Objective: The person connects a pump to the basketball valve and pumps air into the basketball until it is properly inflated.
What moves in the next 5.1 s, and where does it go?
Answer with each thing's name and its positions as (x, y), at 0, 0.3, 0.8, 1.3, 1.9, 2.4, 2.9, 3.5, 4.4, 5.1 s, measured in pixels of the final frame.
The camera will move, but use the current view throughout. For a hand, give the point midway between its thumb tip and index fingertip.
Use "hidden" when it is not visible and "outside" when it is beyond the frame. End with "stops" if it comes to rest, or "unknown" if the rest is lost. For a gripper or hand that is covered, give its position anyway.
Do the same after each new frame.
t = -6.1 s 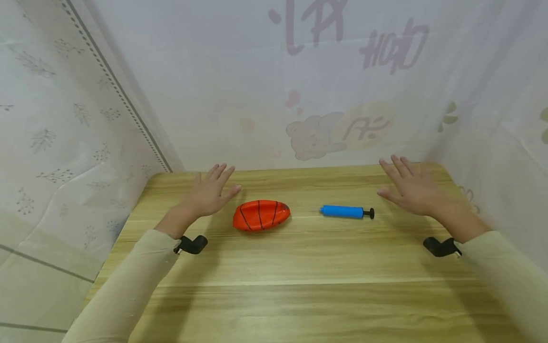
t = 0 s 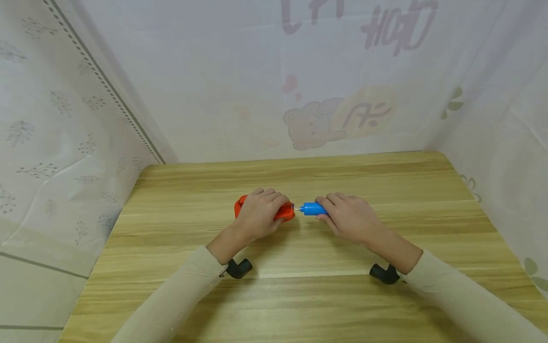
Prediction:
deflated orange basketball: (265, 209) (266, 211) (268, 212) (270, 212) (268, 212) (266, 208) (268, 208) (266, 206) (263, 182) (261, 177)
blue hand pump: (325, 209) (325, 211) (323, 212) (322, 213) (325, 212) (323, 209) (324, 208) (323, 210) (319, 195) (306, 200)
left hand: (280, 210) (282, 212) (283, 213) (286, 214) (281, 213) (281, 210) (283, 210) (279, 208) (273, 185) (268, 178)
right hand: (311, 210) (311, 211) (309, 213) (307, 214) (311, 214) (308, 211) (308, 211) (311, 208) (329, 196) (318, 225)

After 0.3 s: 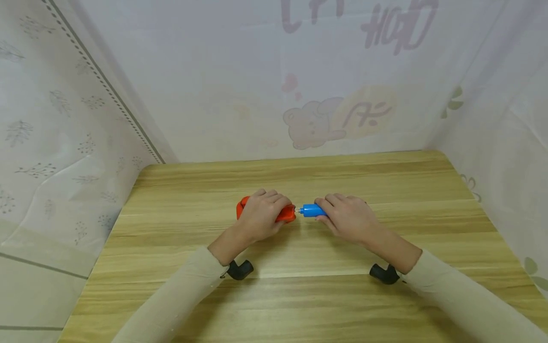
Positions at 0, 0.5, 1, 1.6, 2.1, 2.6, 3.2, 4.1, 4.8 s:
deflated orange basketball: (266, 211) (267, 212) (270, 212) (268, 212) (266, 208) (268, 208) (266, 206) (262, 182) (261, 177)
blue hand pump: (325, 211) (323, 212) (322, 213) (325, 212) (323, 208) (324, 208) (323, 209) (319, 194) (305, 199)
left hand: (282, 212) (283, 213) (286, 214) (281, 213) (281, 210) (283, 210) (279, 208) (273, 185) (267, 178)
right hand: (311, 211) (309, 213) (307, 214) (311, 214) (308, 211) (308, 211) (311, 208) (329, 196) (318, 224)

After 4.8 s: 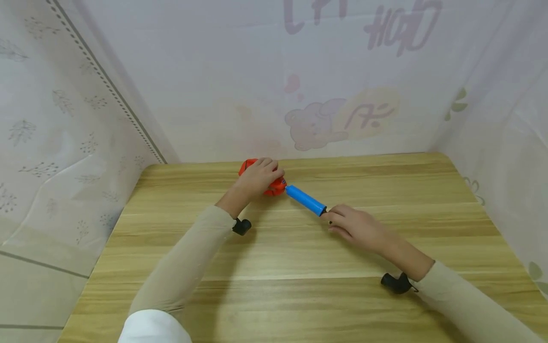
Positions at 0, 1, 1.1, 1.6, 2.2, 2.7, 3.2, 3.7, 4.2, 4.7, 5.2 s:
blue hand pump: (307, 201) (307, 209) (307, 209) (307, 210) (307, 210) (306, 212) (305, 210) (304, 208) stops
left hand: (269, 179) (282, 191) (284, 192) (298, 202) (311, 214) (310, 212) (306, 215) (304, 212) stops
right hand: (319, 226) (318, 236) (318, 236) (318, 236) (317, 238) (317, 239) (317, 237) (321, 241) (341, 256) (347, 256) (334, 239)

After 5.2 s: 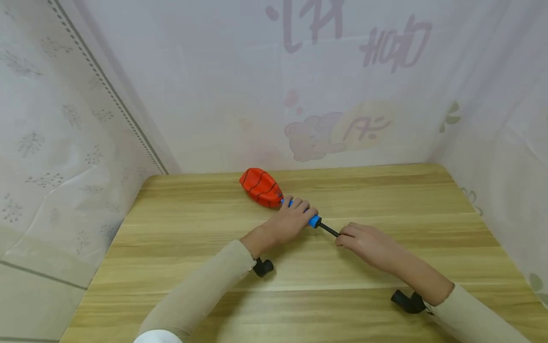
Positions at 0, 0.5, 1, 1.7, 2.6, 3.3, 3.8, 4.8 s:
right hand: (334, 248) (319, 239) (324, 242) (350, 255) (322, 234) (338, 245) (343, 249) (325, 237)

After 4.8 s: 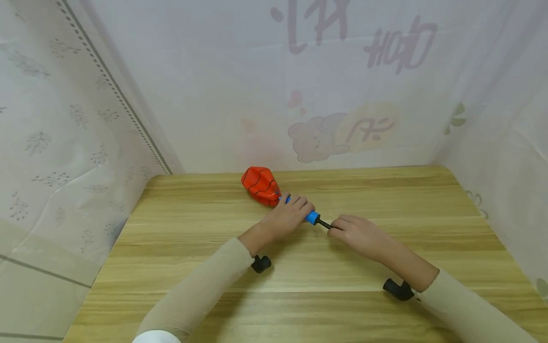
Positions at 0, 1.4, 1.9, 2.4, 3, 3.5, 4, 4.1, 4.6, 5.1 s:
right hand: (328, 238) (321, 233) (328, 241) (345, 250) (323, 235) (321, 235) (341, 248) (344, 249) (330, 240) (317, 232)

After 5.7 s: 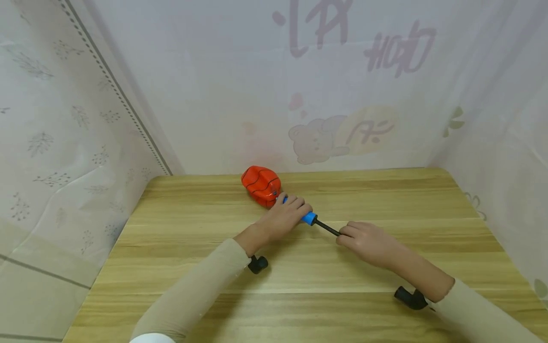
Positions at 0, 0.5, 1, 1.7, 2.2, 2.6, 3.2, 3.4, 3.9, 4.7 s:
right hand: (333, 244) (339, 248) (323, 239) (330, 244) (345, 251) (327, 241) (315, 229) (318, 231) (331, 242) (329, 240)

